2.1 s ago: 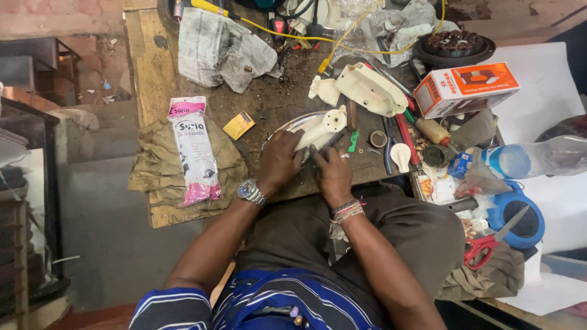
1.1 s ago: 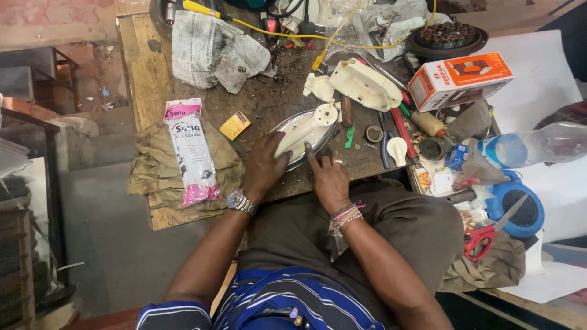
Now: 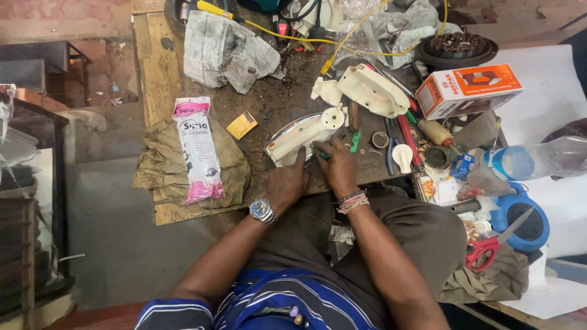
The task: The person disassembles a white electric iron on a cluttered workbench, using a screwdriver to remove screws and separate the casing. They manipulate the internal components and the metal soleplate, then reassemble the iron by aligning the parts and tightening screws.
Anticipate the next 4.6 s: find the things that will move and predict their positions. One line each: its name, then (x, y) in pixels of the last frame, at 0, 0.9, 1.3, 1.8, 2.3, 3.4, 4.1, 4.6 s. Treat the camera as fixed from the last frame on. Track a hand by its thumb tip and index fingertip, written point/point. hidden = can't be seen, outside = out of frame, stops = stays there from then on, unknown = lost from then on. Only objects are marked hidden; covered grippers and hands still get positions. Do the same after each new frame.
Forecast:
small green screwdriver: (322, 154) (322, 144) (325, 146) (360, 145) (345, 143) (316, 148) (328, 145) (324, 155)
left hand: (308, 173)/(301, 147) (308, 175)/(303, 147) (306, 174)/(301, 146) (310, 181)/(309, 156) (306, 174)/(302, 151) (297, 147)/(295, 134) stops
right hand: (316, 155)/(315, 144) (314, 147)/(320, 139) (318, 148)/(322, 142) (355, 150)/(361, 142) (335, 150)/(341, 131) (309, 150)/(314, 148) (309, 146)/(316, 148) (315, 154)/(319, 148)

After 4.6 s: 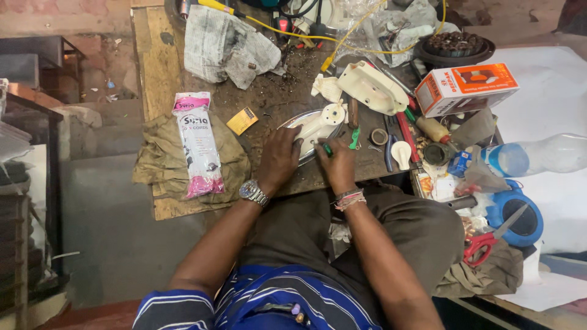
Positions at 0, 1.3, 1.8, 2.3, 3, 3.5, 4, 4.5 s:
small green screwdriver: (327, 148) (318, 149) (320, 145) (320, 153) (342, 138) (334, 137) (328, 138) (323, 139)
left hand: (301, 141)/(299, 128) (301, 141)/(300, 128) (302, 141)/(300, 128) (301, 141)/(298, 127) (311, 181)/(305, 176) (313, 177)/(306, 177) (312, 174)/(311, 145) (313, 176)/(309, 145)
right hand: (318, 147)/(322, 141) (313, 148)/(315, 142) (314, 147)/(315, 140) (322, 158)/(312, 139) (341, 144)/(343, 135) (333, 143)/(338, 127) (329, 143)/(332, 128) (320, 143)/(319, 127)

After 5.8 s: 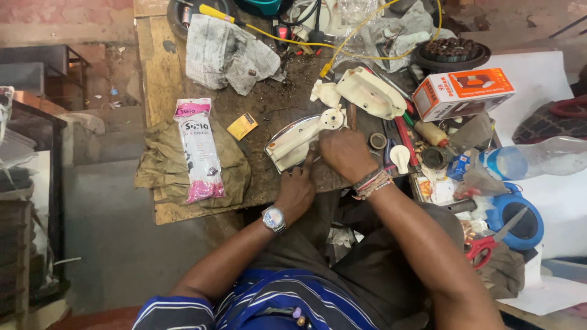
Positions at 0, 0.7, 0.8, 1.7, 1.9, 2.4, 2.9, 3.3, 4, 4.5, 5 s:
left hand: (309, 186)/(306, 181) (309, 188)/(307, 181) (309, 188)/(307, 182) (310, 187)/(307, 184) (308, 186)/(306, 182) (311, 190)/(306, 185) (310, 189)/(307, 185) (310, 191)/(307, 187) (310, 189)/(308, 182) (304, 141)/(292, 124) (306, 147)/(299, 128)
right hand: (325, 142)/(329, 140) (313, 142)/(319, 141) (315, 141)/(319, 138) (314, 138)/(316, 133) (318, 144)/(319, 140) (315, 144)/(318, 142) (308, 148)/(308, 139) (316, 148)/(319, 137) (316, 142)/(317, 144) (376, 172)/(382, 170) (377, 166)/(382, 164)

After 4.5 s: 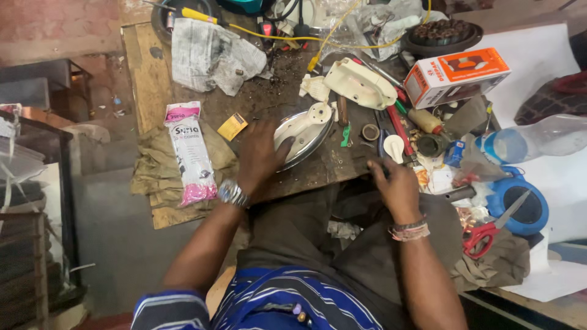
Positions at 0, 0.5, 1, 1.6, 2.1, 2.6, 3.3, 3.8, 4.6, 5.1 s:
electric iron base with white cover and metal soleplate: (297, 139) (298, 142) (302, 152) stops
small green screwdriver: (379, 163) (369, 157) (355, 138) (352, 136) (353, 130) (353, 139) stops
cream plastic iron handle: (360, 83) (360, 83) (360, 83) (360, 83) (360, 83) (360, 83) (344, 87) (330, 96) (373, 82) (373, 82)
left hand: (291, 139)/(278, 123) (296, 145)/(287, 126) (303, 152)/(295, 146) (295, 136)/(290, 133) stops
right hand: (367, 164)/(374, 161) (369, 158)/(374, 155) (357, 160)/(356, 149) (339, 169)/(359, 137) (342, 170)/(358, 136) (350, 160)/(361, 130) (355, 116)/(365, 96) (341, 124)/(356, 115) (338, 145)/(336, 134) (428, 130)/(437, 121)

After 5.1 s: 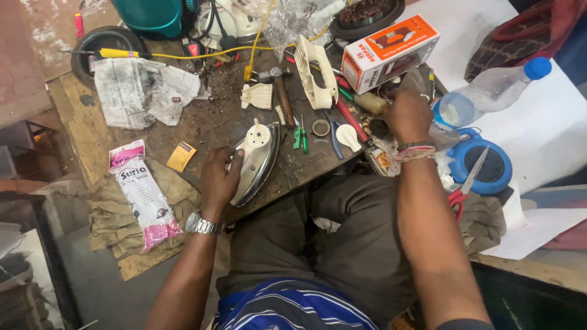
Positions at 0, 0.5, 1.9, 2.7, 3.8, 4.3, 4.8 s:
small yellowish oil bottle with red nozzle: (371, 103) (363, 99) (299, 110) stops
dark-handled screwdriver: hidden hidden hidden (388, 92) (240, 147) (251, 142) (247, 140)
orange and white cardboard box: (390, 53) (390, 53) (389, 50) (369, 57) stops
left hand: (240, 153)/(234, 153) (241, 152)/(235, 153) (243, 153)/(237, 153) (246, 156)/(238, 152) (258, 162)/(260, 151) stops
right hand: (380, 109)/(387, 97) (371, 96)/(374, 93) (376, 103)/(391, 83) (375, 93)/(388, 78) (251, 158)/(230, 125) (252, 159)/(228, 133) (245, 159)/(218, 134)

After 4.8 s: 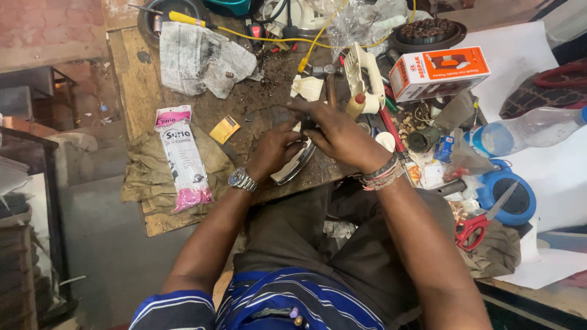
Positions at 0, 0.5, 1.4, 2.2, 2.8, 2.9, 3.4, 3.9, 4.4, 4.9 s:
dark-handled screwdriver: (305, 121) (310, 124) (306, 131) (311, 134) (307, 140) (310, 138) (320, 125) (315, 133) (316, 124) (316, 125)
left hand: (302, 147)/(304, 138) (302, 149)/(310, 139) (303, 148)/(304, 144) (304, 150)/(309, 135) (301, 158)/(305, 148) (304, 160)/(308, 148) (306, 150)/(312, 139) (304, 152)/(309, 143) (307, 151)/(305, 146) (310, 149)/(308, 126)
right hand: (309, 135)/(295, 105) (304, 137)/(308, 108) (312, 138)/(301, 109) (320, 126)/(313, 126) (312, 132)/(304, 133) (293, 128)/(292, 133) (310, 113)/(305, 115) (306, 121)/(304, 122) (302, 110)/(294, 109) (300, 132)/(293, 132)

